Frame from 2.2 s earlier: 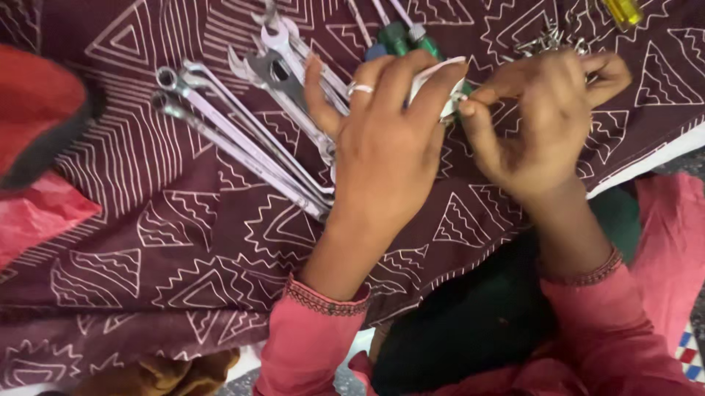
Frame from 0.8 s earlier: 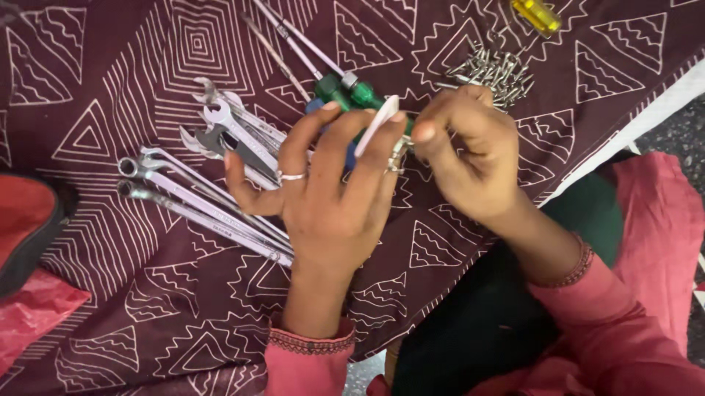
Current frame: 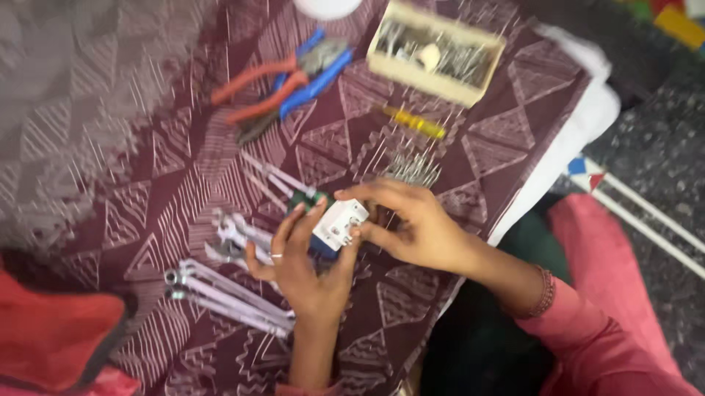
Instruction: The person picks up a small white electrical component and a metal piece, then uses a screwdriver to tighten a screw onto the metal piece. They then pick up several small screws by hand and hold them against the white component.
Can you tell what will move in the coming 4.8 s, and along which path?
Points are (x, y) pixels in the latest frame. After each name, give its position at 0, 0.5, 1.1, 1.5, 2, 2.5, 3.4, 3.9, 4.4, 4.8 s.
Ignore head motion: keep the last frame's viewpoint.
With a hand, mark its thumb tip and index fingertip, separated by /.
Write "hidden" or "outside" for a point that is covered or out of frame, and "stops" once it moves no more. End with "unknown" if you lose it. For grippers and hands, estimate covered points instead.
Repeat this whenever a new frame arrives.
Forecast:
white electrical switch: (340, 223) outside hidden hidden hidden hidden hidden hidden hidden hidden
left hand: (362, 233)/(319, 208) (531, 323)/(465, 248) (481, 383)/(445, 323) outside/(431, 356) (408, 197)/(398, 159) (390, 199)/(377, 152) (380, 181)/(376, 139) (381, 180)/(379, 132) (384, 174)/(377, 133) (375, 162)/(378, 130)
right hand: (359, 227)/(349, 187) outside (403, 107)/(405, 69) (417, 119)/(397, 93) (447, 147)/(429, 127) (439, 143)/(422, 124) (409, 158)/(382, 130) (438, 106)/(431, 100) (401, 165)/(388, 139) (414, 146)/(400, 133)

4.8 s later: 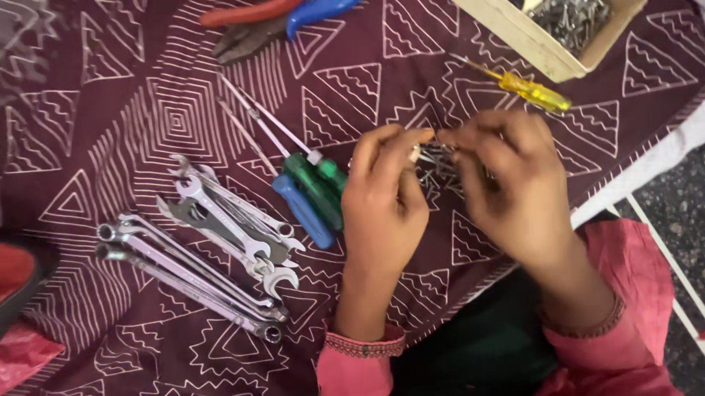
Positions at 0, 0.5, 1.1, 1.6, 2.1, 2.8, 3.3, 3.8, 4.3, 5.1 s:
small silver screw: (416, 152) (426, 157) (437, 163) (421, 155) (399, 165) (407, 165) (411, 178) (412, 176) hidden hidden
left hand: (407, 167)/(422, 130) (435, 154)/(433, 127) (428, 177)/(436, 142) (410, 172)/(422, 134) (389, 168)/(396, 147) (402, 168)/(398, 156) (400, 177)/(401, 163) (398, 178)/(406, 154) (400, 187)/(417, 156) (414, 198)/(429, 176)
right hand: (461, 157)/(450, 140) (451, 164)/(458, 150) (536, 132)/(540, 111) (554, 97)/(549, 79) (433, 176)/(432, 165) (419, 182)/(419, 164) (431, 172)/(422, 155) (431, 181)/(414, 153) (576, 63)/(574, 63) (487, 216)/(482, 143)

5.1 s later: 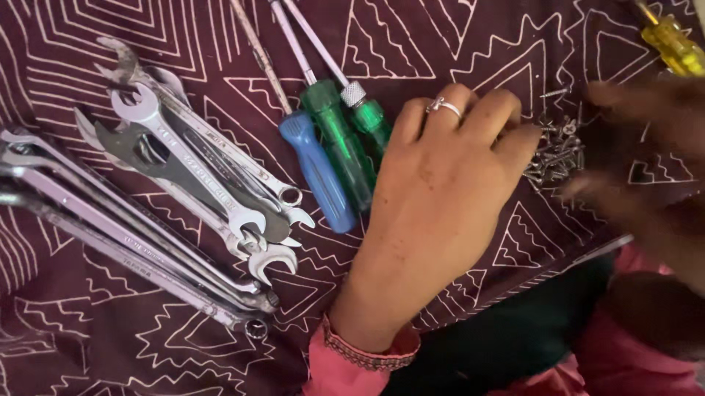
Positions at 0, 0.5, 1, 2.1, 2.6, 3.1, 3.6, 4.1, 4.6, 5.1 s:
small silver screw: hidden hidden hidden hidden hidden hidden hidden (529, 157) (507, 140) (513, 147)
left hand: (499, 155)/(529, 125) (468, 173)/(496, 109) (484, 174)/(532, 87) (479, 191)/(515, 128) (483, 183)/(521, 123) (483, 168)/(509, 134) (486, 163)/(522, 132) (525, 162)/(527, 128) (498, 144)/(494, 131) (507, 148)/(505, 131)
right hand: (565, 184)/(602, 82) (520, 201)/(521, 127) (579, 202)/(596, 134) (515, 182)/(530, 138) (502, 182)/(526, 137) (507, 158)/(525, 131) (509, 144)/(527, 121) (525, 151)/(533, 129) (493, 176)/(498, 147) (544, 131)/(544, 110)

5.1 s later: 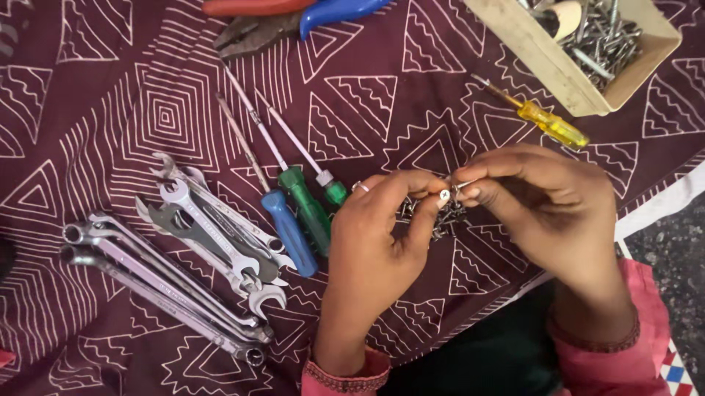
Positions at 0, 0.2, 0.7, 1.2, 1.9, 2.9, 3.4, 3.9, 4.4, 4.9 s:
small silver screw: (444, 195) (448, 193) (460, 194) (463, 188) (461, 192) hidden hidden hidden hidden hidden
left hand: (441, 196)/(437, 184) (441, 196)/(437, 183) (449, 200)/(444, 185) (450, 185)/(450, 173) (450, 188)/(450, 176) (430, 176)/(432, 150) (408, 179)/(437, 138) (423, 222)/(428, 152) (418, 199)/(436, 167) (419, 185)/(431, 149)
right hand: (470, 184)/(466, 169) (470, 185)/(464, 170) (464, 186)/(464, 172) (468, 176)/(467, 158) (458, 189)/(477, 175) (512, 150)/(511, 147) (683, 51)/outside (454, 209)/(442, 157) (464, 184)/(461, 166) (459, 199)/(459, 173)

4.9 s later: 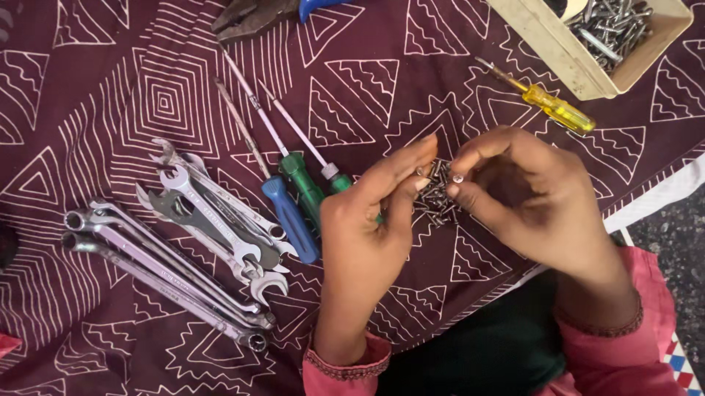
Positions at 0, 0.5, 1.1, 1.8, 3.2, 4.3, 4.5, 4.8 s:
small silver screw: hidden hidden hidden hidden (441, 175) (458, 211) (451, 207) (453, 200)
left hand: (418, 178)/(429, 141) (426, 184)/(424, 129) (460, 194)/(450, 149) (417, 190)/(428, 172) (434, 174)/(435, 164) (449, 203)/(454, 192) (442, 200)/(448, 188) (437, 196)/(438, 184)
right hand: (459, 193)/(458, 166) (444, 190)/(452, 173) (671, 70)/(686, 56) (452, 182)/(453, 164) (459, 169)/(463, 161) (469, 199)/(491, 182) (466, 201)/(486, 186) (466, 199)/(479, 182)

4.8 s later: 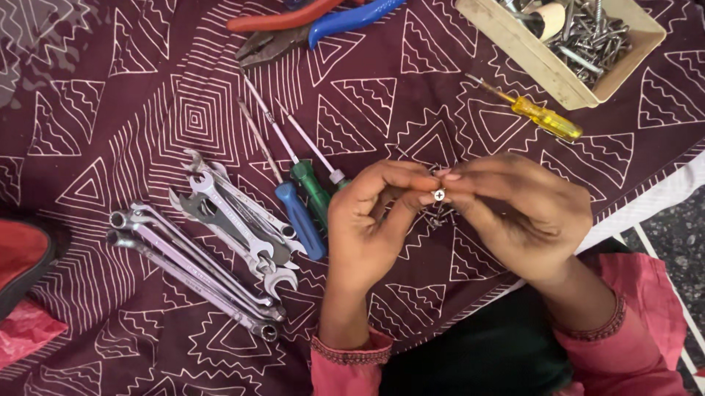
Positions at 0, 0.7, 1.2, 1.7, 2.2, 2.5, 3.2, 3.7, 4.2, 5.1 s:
small silver screw: hidden hidden hidden hidden hidden (420, 172) (423, 205) (394, 171) (408, 180) (414, 180)
small silver screw: hidden hidden hidden hidden hidden (430, 167) (431, 206) (402, 168) (413, 180) (418, 178)
left hand: (427, 193)/(427, 181) (405, 171)/(407, 150) (383, 203)/(408, 127) (375, 194)/(409, 146) (400, 177)/(409, 153) (415, 178)/(405, 151) (426, 207)/(424, 189) (396, 176)/(391, 149) (409, 183)/(384, 140) (416, 190)/(397, 148)
right hand: (450, 193)/(459, 176) (590, 79)/(596, 69) (420, 174)/(417, 138) (420, 189)/(402, 171) (436, 185)/(425, 164) (433, 167)/(431, 158) (438, 205)/(448, 166) (421, 222)/(413, 198) (432, 169)/(433, 158) (473, 181)/(476, 162)

